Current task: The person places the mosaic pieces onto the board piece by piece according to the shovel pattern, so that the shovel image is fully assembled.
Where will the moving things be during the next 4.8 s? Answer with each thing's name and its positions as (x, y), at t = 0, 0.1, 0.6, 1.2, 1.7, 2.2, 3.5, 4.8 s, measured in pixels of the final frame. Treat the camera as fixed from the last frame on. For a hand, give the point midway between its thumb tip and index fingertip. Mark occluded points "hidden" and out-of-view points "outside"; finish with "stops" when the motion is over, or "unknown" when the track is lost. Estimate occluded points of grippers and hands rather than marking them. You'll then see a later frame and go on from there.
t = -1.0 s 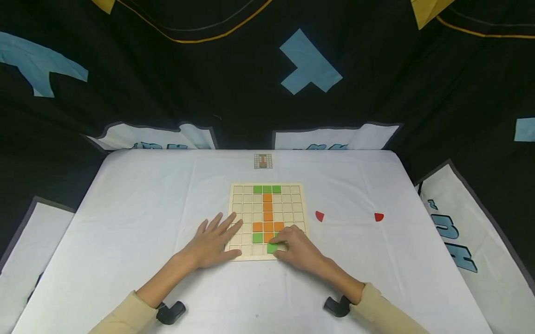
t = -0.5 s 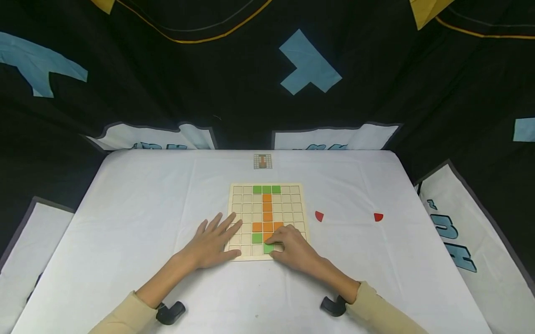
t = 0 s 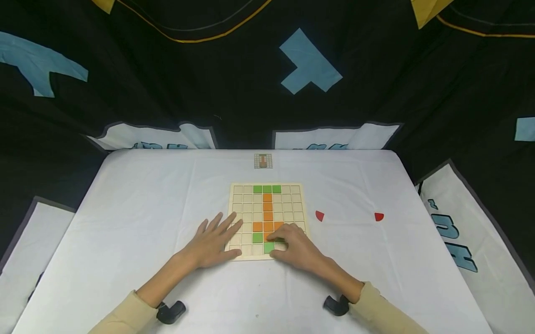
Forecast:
red quarter-circle mosaic tile: (320, 215) (320, 215) (320, 215) (320, 215) (296, 223) (267, 242) (258, 249) (258, 249)
right hand: (265, 244) (269, 240) (308, 213) (313, 215) (290, 224) (261, 242) (253, 249) (287, 229)

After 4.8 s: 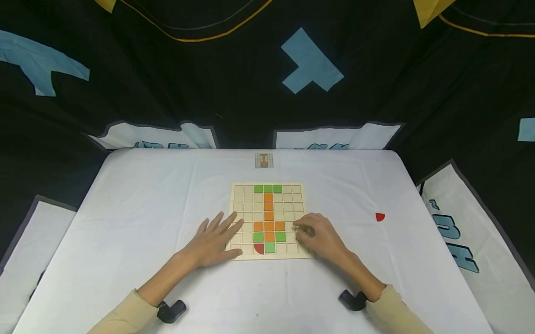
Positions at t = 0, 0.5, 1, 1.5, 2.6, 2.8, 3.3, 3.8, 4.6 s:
red quarter-circle mosaic tile: (380, 216) (380, 216) (380, 216) (380, 216) (299, 236) (291, 241) (283, 247) stops
right hand: (288, 229) (343, 213) (371, 213) (371, 215) (290, 235) (282, 241) (275, 246) stops

